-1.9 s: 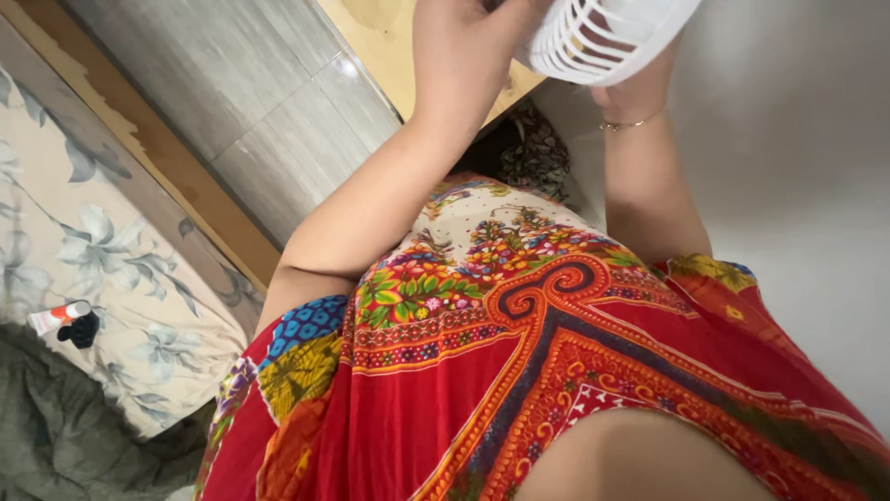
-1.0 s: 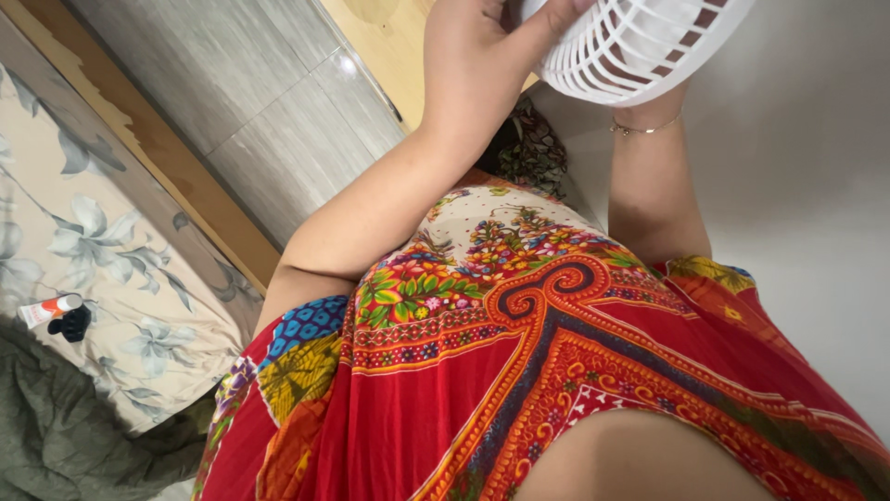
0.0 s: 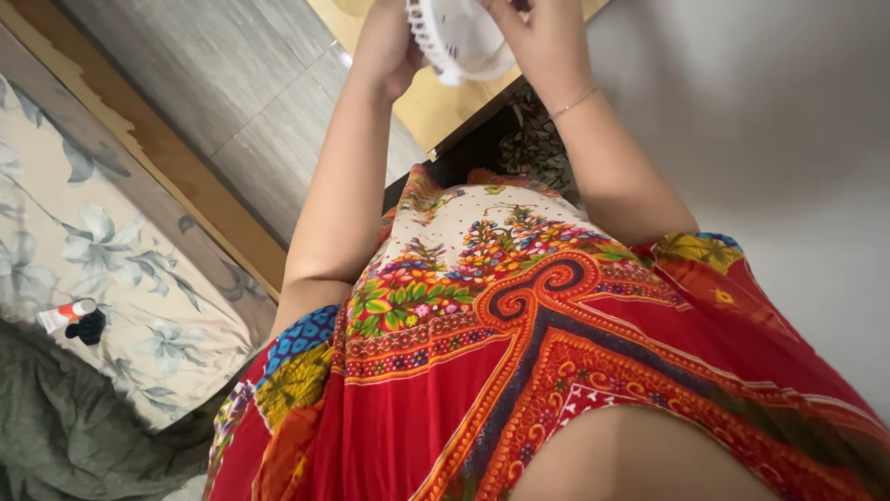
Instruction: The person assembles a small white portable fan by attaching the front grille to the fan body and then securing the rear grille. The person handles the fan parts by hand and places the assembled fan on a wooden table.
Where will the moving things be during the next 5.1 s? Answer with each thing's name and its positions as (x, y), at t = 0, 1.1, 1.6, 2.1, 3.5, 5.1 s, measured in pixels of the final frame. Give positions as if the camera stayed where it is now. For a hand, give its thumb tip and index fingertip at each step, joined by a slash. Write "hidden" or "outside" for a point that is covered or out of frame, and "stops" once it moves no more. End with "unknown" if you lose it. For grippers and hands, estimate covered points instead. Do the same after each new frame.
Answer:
white portable fan body: (462, 28) (434, 68) (433, 63) (428, 61) (446, 50) (423, 66)
white round fan grille: hidden hidden hidden hidden (464, 51) (441, 66)
left hand: outside (389, 20)/(419, 46) (415, 84)/(395, 26) (348, 20)/(363, 25) (432, 69)/(423, 48) (408, 105)/(390, 83)

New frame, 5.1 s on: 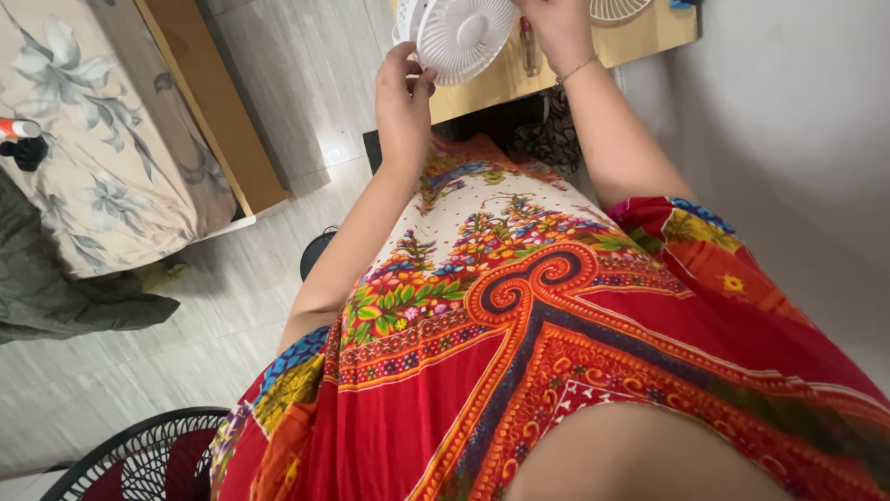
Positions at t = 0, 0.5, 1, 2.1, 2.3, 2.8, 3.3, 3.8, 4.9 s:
white portable fan body: (448, 28) (433, 23) (426, 21) (431, 18) (438, 15) (442, 9) (439, 6) (438, 4) (449, 7)
white round fan grille: (469, 31) (448, 26) (438, 25) (438, 17) (443, 10) (448, 8) (444, 4) (441, 2) (459, 4)
left hand: (427, 73)/(410, 46) (399, 57)/(386, 43) (378, 41)/(374, 35) (375, 16)/(371, 5) (380, 3)/outside outside (390, 5)/(382, 7) outside/(378, 1) (401, 1)/outside
right hand: outside (490, 0)/outside (483, 14)/outside (488, 23)/outside (496, 13)/(490, 2) outside (496, 5)/outside outside (483, 3)/outside

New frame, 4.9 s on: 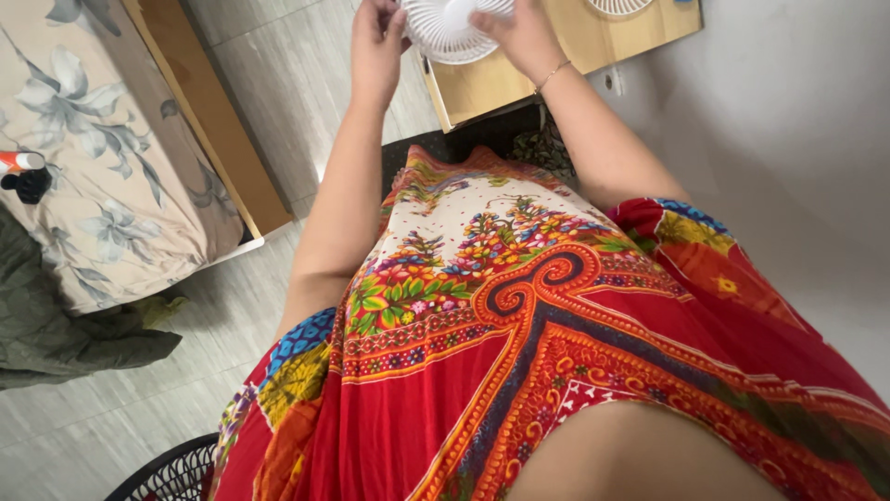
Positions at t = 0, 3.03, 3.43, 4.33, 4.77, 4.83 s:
white portable fan body: (448, 17) (464, 21) (446, 12) (462, 27) (470, 27) (472, 28)
white round fan grille: (458, 14) (507, 28) (523, 33) (511, 36) (522, 37) (524, 37)
left hand: (401, 11)/(394, 10) (500, 87)/outside (466, 62)/outside (501, 111)/outside stops
right hand: (481, 13)/outside outside outside outside outside outside

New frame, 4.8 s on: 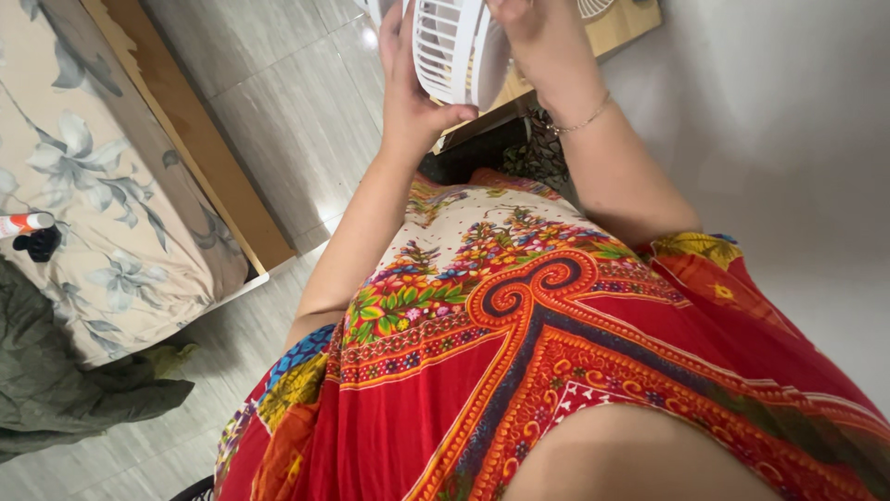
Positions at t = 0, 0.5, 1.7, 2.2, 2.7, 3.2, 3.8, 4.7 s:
white portable fan body: (445, 49) (441, 50) (450, 26) (450, 24) (455, 39) (451, 56) (458, 68) (467, 77)
white round fan grille: (492, 53) (481, 52) (453, 14) (451, 10) (463, 30) (453, 54) (456, 52) (459, 67)
left hand: (482, 117)/(415, 4) (485, 113)/(412, 13) (437, 58)/outside (438, 60)/outside (413, 21)/outside (429, 56)/outside (475, 77)/(432, 18) (475, 94)/(454, 24)
right hand: outside/(499, 11) (488, 3)/outside (475, 58)/outside (491, 26)/outside outside (523, 27)/outside (492, 60)/(483, 19) (486, 60)/(486, 25)

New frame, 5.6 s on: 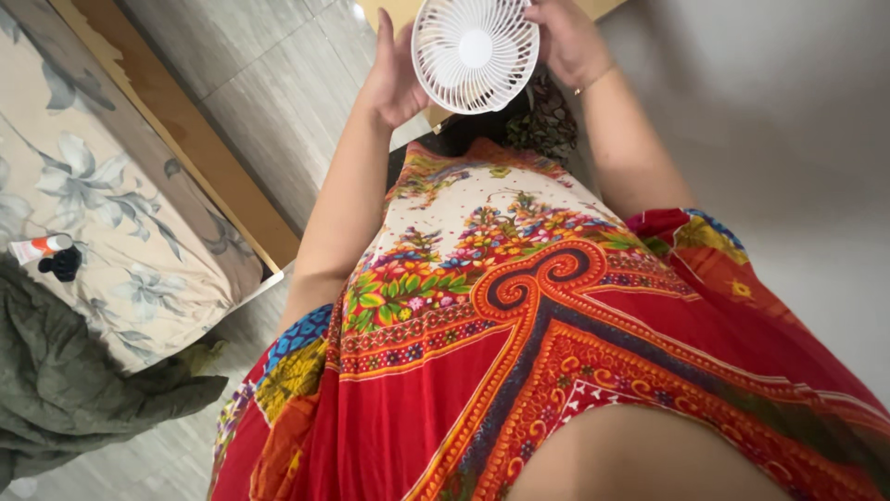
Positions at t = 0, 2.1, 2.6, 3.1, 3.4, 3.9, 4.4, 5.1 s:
white portable fan body: (471, 49) (494, 29) (489, 26) (474, 18) (458, 17) (471, 24) (480, 6) outside
white round fan grille: (476, 49) (516, 17) (509, 12) (484, 4) (462, 1) (477, 6) (480, 0) outside
left hand: (382, 14)/(443, 16) (410, 9)/outside outside outside (352, 12)/outside (363, 15)/outside (464, 16)/outside (496, 27)/outside

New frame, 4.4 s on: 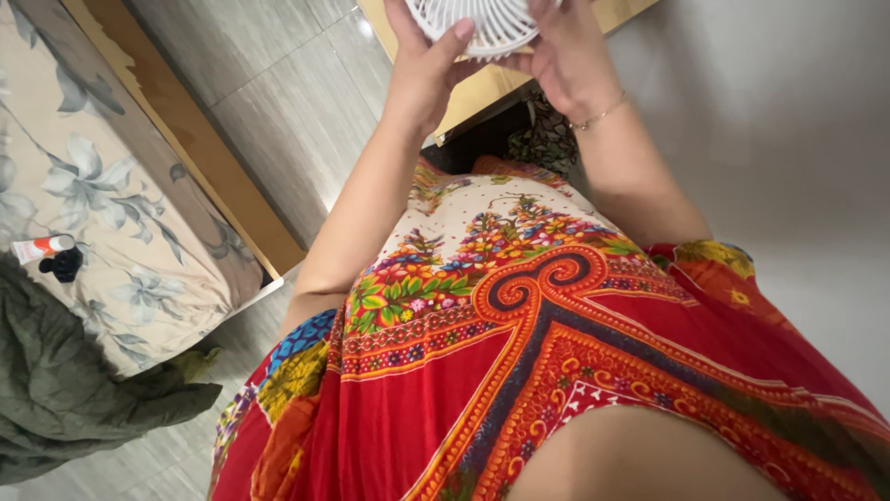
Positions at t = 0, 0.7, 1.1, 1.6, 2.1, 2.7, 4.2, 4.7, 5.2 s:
white portable fan body: (476, 14) (484, 5) (468, 6) (477, 29) (481, 72) (474, 31) (458, 41) (457, 40) (473, 28)
white round fan grille: (476, 8) (484, 1) outside (487, 17) (484, 89) (476, 74) (461, 54) (458, 89) (470, 75)
left hand: (460, 24)/outside (492, 34)/outside (467, 38)/outside (421, 3)/outside (463, 25)/(449, 7) (474, 52)/outside (417, 6)/(409, 11) (406, 53)/(402, 3) (387, 5)/outside
right hand: outside (511, 21)/outside (541, 0)/outside outside unknown

